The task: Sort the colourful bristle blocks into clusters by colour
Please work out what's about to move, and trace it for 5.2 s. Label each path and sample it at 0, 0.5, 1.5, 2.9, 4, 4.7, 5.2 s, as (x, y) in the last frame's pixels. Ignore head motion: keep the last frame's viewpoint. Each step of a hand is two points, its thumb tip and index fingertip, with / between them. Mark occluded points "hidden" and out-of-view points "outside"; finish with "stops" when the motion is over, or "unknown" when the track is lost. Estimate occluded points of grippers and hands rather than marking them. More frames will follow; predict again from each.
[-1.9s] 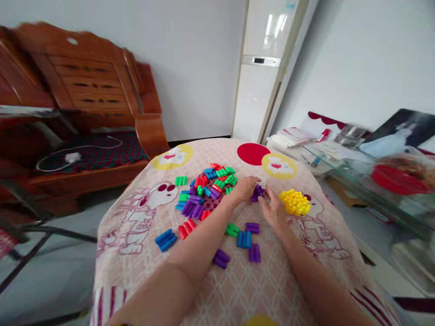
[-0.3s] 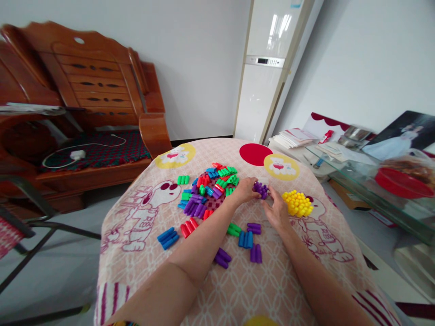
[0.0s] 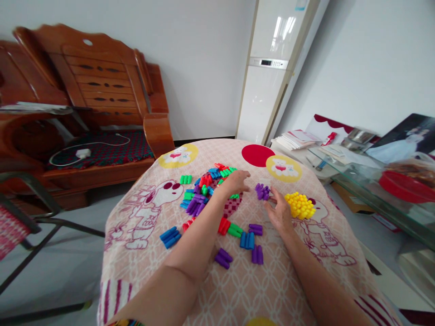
purple bristle block: hidden hidden (260, 197) (254, 188) (257, 191) hidden hidden
left hand: (248, 190)/(249, 178) (218, 198)/(223, 184) (262, 189)/(265, 187) (254, 193)/(255, 181) (200, 182)/(204, 173) (259, 201)/(256, 195) (255, 206)/(255, 188)
right hand: (266, 201)/(270, 187) (266, 202)/(269, 187) (263, 204)/(260, 203) (277, 202)/(277, 186) (275, 201)/(275, 187) (275, 201)/(274, 188) (274, 201)/(272, 189)

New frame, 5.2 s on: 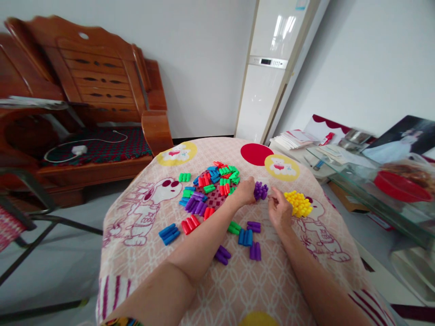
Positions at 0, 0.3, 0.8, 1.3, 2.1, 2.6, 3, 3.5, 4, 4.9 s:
purple bristle block: (223, 255) (223, 255) (223, 255) (223, 255) (223, 254) (239, 225) hidden hidden hidden hidden
purple bristle block: (256, 252) (256, 252) (256, 252) (256, 252) (256, 252) (256, 252) (256, 252) (256, 252) (264, 244) (250, 188)
left hand: (254, 204)/(254, 186) (254, 199)/(254, 184) (238, 178)/(237, 171) (193, 211)/(203, 194) (217, 249)/(228, 230) (238, 230)/(238, 226) (257, 234)/(263, 225) (239, 201)/(243, 193) (262, 244)/(267, 242) (247, 193)/(251, 187)

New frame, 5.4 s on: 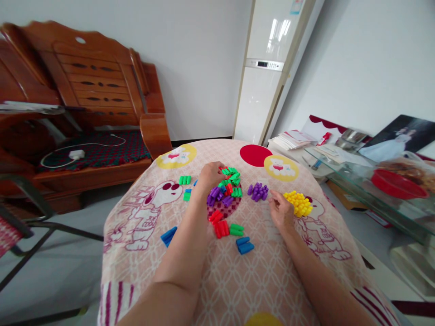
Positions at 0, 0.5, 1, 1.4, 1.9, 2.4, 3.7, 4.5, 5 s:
left hand: (223, 177)/(224, 169) (221, 186)/(223, 181) (247, 184)/(251, 178) (247, 186)/(254, 182) (219, 177)/(222, 174) (211, 191)/(215, 184) (242, 193)/(246, 191) (222, 187)/(224, 183) (224, 192)/(226, 189)

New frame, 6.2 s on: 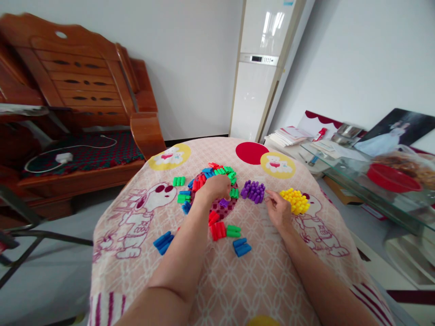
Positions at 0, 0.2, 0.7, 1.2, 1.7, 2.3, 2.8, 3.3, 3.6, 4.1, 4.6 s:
purple bristle block: (224, 203) (224, 203) (227, 207) (251, 195) (249, 198) hidden hidden hidden hidden hidden hidden
purple bristle block: (204, 202) (204, 202) (204, 202) (204, 202) (204, 202) (206, 197) (239, 181) (243, 186) stops
left hand: (225, 199)/(226, 197) (227, 202)/(228, 196) (227, 204)/(232, 200) (246, 195)/(250, 195) (216, 190)/(217, 191) (208, 197)/(211, 191) (236, 182)/(243, 175) (237, 186)/(247, 182) (238, 188)/(250, 182) (229, 178)/(238, 168) (227, 182)/(227, 177)

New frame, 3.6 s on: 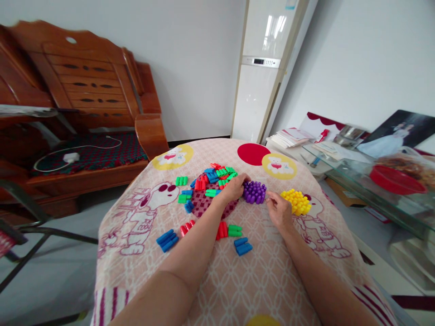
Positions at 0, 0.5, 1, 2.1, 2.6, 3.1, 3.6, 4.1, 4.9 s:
green bristle block: hidden hidden hidden (264, 200) (305, 219) (306, 224) (308, 236) stops
left hand: (240, 188)/(251, 183) (231, 179)/(240, 169) (229, 183)/(228, 177) (271, 196)/(265, 197) (232, 175)/(231, 175) (207, 174)/(208, 167) (213, 176)/(211, 171) (213, 176)/(212, 172) (212, 171)/(212, 170)
right hand: (269, 199)/(264, 193) (269, 199)/(265, 193) (269, 200)/(264, 194) (267, 201)/(266, 201) (307, 212)/(298, 209) (307, 215)/(305, 218) (310, 227)/(310, 232) (284, 213)/(287, 212) (300, 198)/(296, 196)

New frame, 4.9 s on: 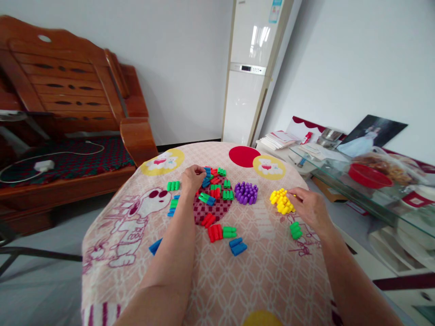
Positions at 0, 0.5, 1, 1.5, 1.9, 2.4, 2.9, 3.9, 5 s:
green bristle block: hidden hidden hidden hidden (217, 185) (245, 173) (297, 203) (301, 228) (301, 228)
green bristle block: hidden hidden hidden hidden hidden hidden (209, 182) hidden (279, 205)
blue bristle block: (206, 172) (231, 175) hidden hidden hidden hidden hidden hidden hidden
left hand: (204, 174)/(205, 173) (226, 177)/(226, 173) (198, 176)/(198, 173) (213, 189)/(212, 185) (214, 183)/(215, 178) (242, 172)/(240, 171) (278, 204)/(279, 198) (211, 175)/(214, 171) (270, 201)/(274, 197)
right hand: (289, 196)/(286, 195) (313, 201)/(308, 200) (309, 204)/(305, 204) (307, 204)/(304, 202) (306, 204)/(303, 203) (301, 204)/(296, 204) (303, 204)/(300, 200) (303, 211)/(303, 220) (297, 211)/(292, 204)

